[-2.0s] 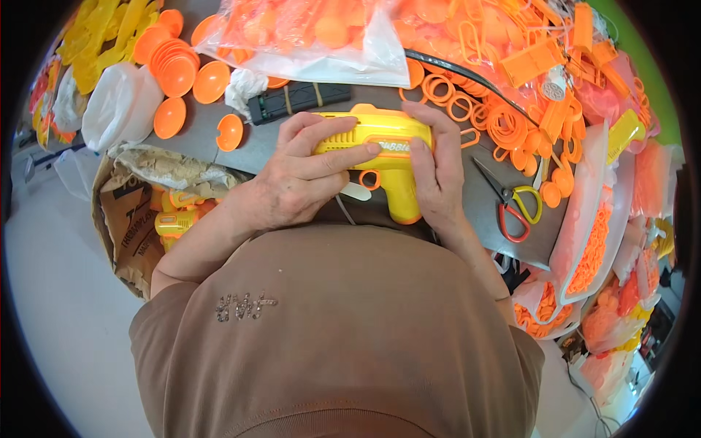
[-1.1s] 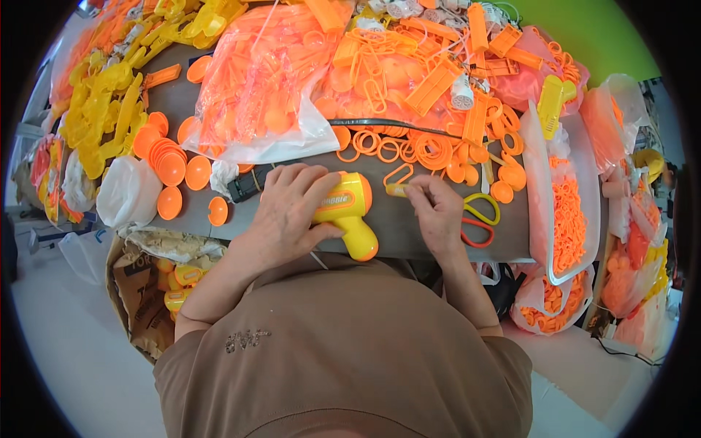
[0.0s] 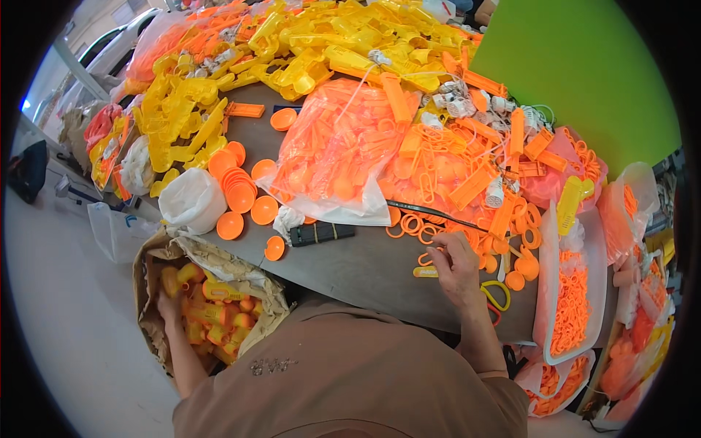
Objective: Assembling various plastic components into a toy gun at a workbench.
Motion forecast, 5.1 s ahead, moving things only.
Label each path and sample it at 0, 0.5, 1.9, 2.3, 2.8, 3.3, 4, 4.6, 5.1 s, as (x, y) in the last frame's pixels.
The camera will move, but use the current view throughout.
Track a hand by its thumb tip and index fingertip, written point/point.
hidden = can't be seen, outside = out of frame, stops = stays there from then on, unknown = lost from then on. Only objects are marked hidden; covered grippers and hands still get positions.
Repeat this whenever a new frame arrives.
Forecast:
yellow toy gun shell half: hidden hidden (244, 134) (222, 125) (365, 261) (375, 256) stops
orange battery compartment: (395, 99) (395, 99) (397, 78) (422, 52) (442, 76) (470, 117) (436, 210) (423, 129) (405, 143)
white motor mechanism with tube: (379, 58) (379, 58) (379, 58) (387, 57) (385, 85) (381, 147) (296, 180) (334, 81) (383, 70)
left hand: (179, 290)/(164, 281) (243, 132)/(237, 117) (231, 148)/(229, 143) (207, 134)/(204, 134) (340, 272)/(340, 271) (317, 221)/(316, 208) (276, 198)/(319, 171) (334, 93)/(348, 84) (395, 83)/(393, 80)
right hand: (431, 251)/(435, 242) (429, 249)/(431, 242) (391, 87)/(404, 80) (419, 34)/(414, 35) (456, 31)/(436, 36) (483, 126)/(455, 95) (446, 216)/(406, 183) (426, 135)/(422, 114) (422, 102)/(430, 93)

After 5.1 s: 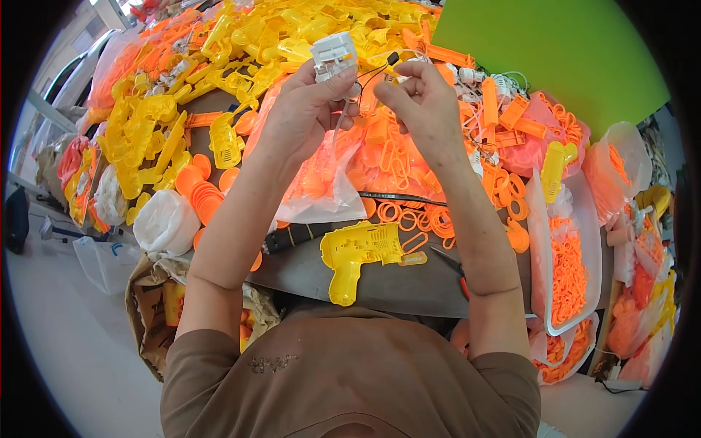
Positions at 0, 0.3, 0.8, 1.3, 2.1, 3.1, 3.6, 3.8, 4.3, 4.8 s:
white motor mechanism with tube: (334, 58) (357, 33) (370, 41) (377, 218) (365, 221) (369, 221) (387, 222) (392, 224) (386, 221) (384, 217)
left hand: (348, 69)/(347, 67) (369, 46)/(366, 39) (377, 47)/(371, 53) (372, 239)/(369, 220) (368, 238)/(363, 232) (369, 239)/(365, 232) (381, 239)/(376, 223) (386, 241)/(382, 219) (380, 240)/(375, 220) (378, 235)/(374, 212)
right hand: (383, 85)/(391, 75) (390, 33)/(389, 41) (430, 52)/(412, 47) (380, 251)/(371, 249) (380, 247)/(386, 253) (378, 248)/(386, 253) (383, 247)/(387, 237) (381, 249)/(384, 232) (383, 269)/(377, 247) (396, 255)/(395, 234)

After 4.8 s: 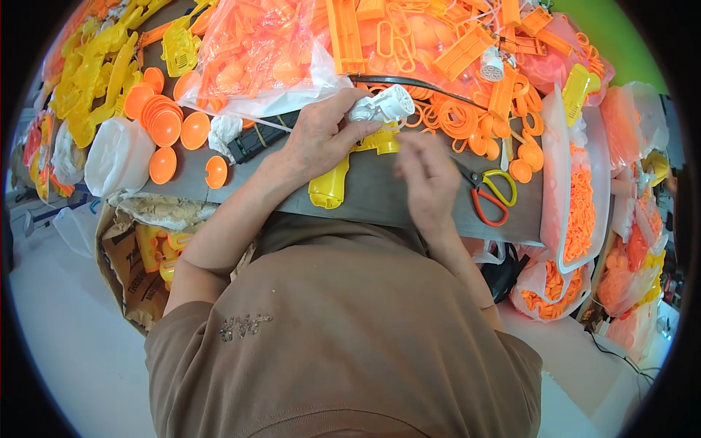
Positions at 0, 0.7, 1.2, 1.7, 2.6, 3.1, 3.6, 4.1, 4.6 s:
orange battery compartment: (345, 36) (345, 36) (354, 47) (314, 99) (307, 139) (308, 140) (320, 130) (322, 127) (331, 138)
white motor mechanism with tube: (382, 106) (387, 99) (387, 104) (390, 101) (374, 106) (369, 110) (370, 110) (376, 107) (376, 109)
left hand: (375, 128)/(369, 100) (382, 225)/(399, 197) (338, 58)/(368, 50) (297, 100)/(306, 78) (324, 143)/(322, 117) (319, 145)/(312, 123) (321, 136)/(319, 118) (331, 126)/(325, 106) (334, 128)/(329, 99)
right hand: (398, 154)/(397, 127) (417, 93)/(410, 75) (417, 97)/(407, 79) (422, 96)/(410, 82) (400, 100)/(394, 88) (393, 105)/(389, 92) (394, 103)/(390, 93) (406, 101)/(398, 93) (404, 102)/(397, 94)

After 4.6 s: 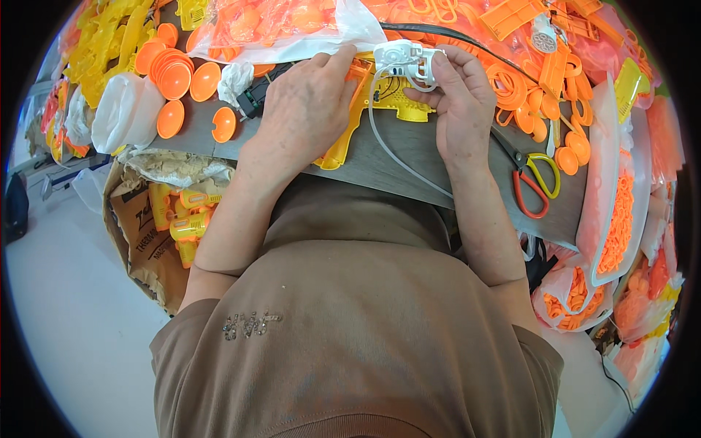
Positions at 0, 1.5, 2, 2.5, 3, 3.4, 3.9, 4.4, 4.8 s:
yellow toy gun shell half: (367, 99) (367, 99) (367, 99) (367, 99) (411, 81) (389, 89) (383, 82) (378, 82) (375, 84)
orange battery compartment: (353, 90) hidden (325, 160) (325, 160) (329, 152) (325, 135) (324, 136) (320, 137) (319, 140)
white motor mechanism with tube: (407, 62) (396, 83) (411, 96) (393, 101) (392, 108) (363, 55) (373, 47) (367, 44) (360, 45)
left hand: (357, 80)/(353, 48) (372, 103)/(367, 94) (375, 97)/(396, 77) (356, 103)/(383, 69) (357, 91)/(380, 60) (355, 83)/(357, 35) (353, 80)/(357, 42) (347, 78)/(351, 42) (339, 82)/(340, 49)
right hand: (441, 57)/(433, 49) (396, 81)/(403, 54) (392, 89)/(404, 58) (417, 148)/(426, 80) (400, 134)/(406, 47) (384, 111)/(404, 24) (391, 97)/(414, 20) (380, 104)/(411, 21) (381, 104)/(412, 20)

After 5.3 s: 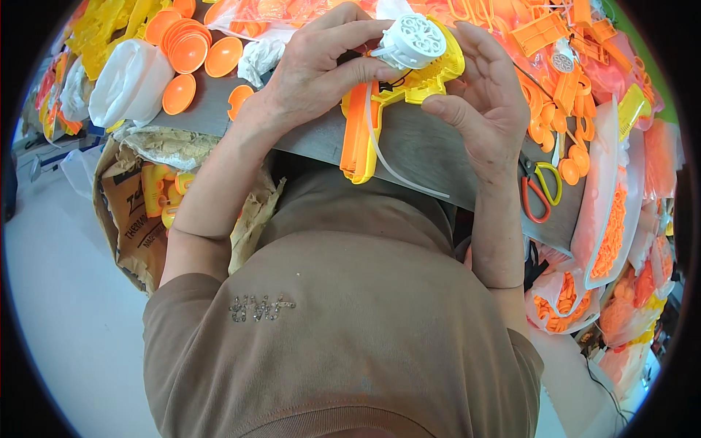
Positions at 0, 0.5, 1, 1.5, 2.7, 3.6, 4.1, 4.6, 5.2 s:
yellow toy gun shell half: (416, 83) (412, 87) (417, 94) (433, 108) (392, 88) stops
orange battery compartment: (358, 129) (353, 135) (356, 136) (363, 143) (378, 107) stops
white motor mechanism with tube: (411, 44) (411, 50) (404, 58) (436, 80) stops
scissors with red and yellow handles: (532, 177) (532, 177) (532, 177) (532, 177) (532, 177) (458, 274) (435, 260) (437, 255) (522, 199)
left hand: (388, 67)/(398, 33) (384, 81)/(393, 36) (380, 87)/(396, 37) (419, 92)/(439, 61) (399, 202)/(411, 207) (409, 217)/(422, 203) (408, 220)/(419, 208) (407, 225)/(417, 209) (80, 98)/(79, 90)
right hand: (426, 100)/(461, 25) (420, 102)/(456, 26) (397, 116)/(447, 35) (442, 118)/(454, 61) (503, 188)/(509, 172) (454, 301)/(462, 232) (428, 289)/(430, 236) (428, 273)/(431, 241) (532, 213)/(531, 180)

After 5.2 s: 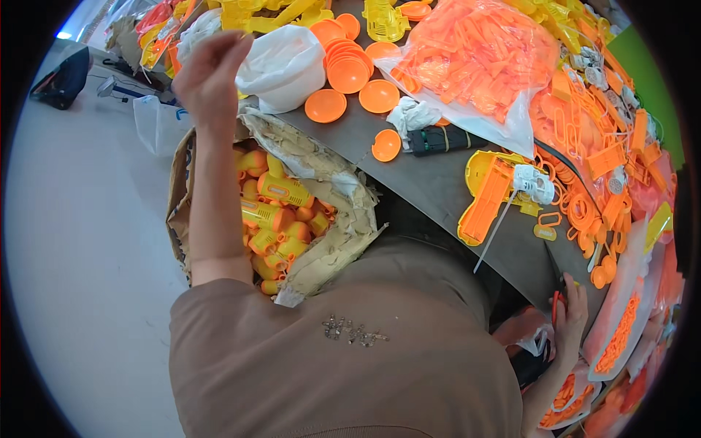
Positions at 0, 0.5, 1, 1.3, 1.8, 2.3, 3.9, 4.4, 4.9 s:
scissors with red and yellow handles: (559, 289) (572, 277) stops
small translucent plastic cap: hidden hidden hidden hidden hidden (648, 273) (548, 228) (543, 231) (515, 259)
left hand: (237, 46)/(239, 36) (448, 182)/(471, 170) (503, 264)/(523, 255) (513, 249)/(524, 242) (520, 243)/(530, 236) (545, 227)/(543, 224) (532, 227)/(535, 223) (524, 230)/(534, 221) (507, 261)/(532, 244)
right hand: (562, 303)/(568, 275) (483, 286)/(496, 267) (519, 267)/(533, 261) (592, 274)/(597, 259) (625, 282)/(627, 283) (649, 278)/(645, 273) (541, 242)/(556, 212) (534, 244)/(555, 219) (514, 258)/(517, 253)

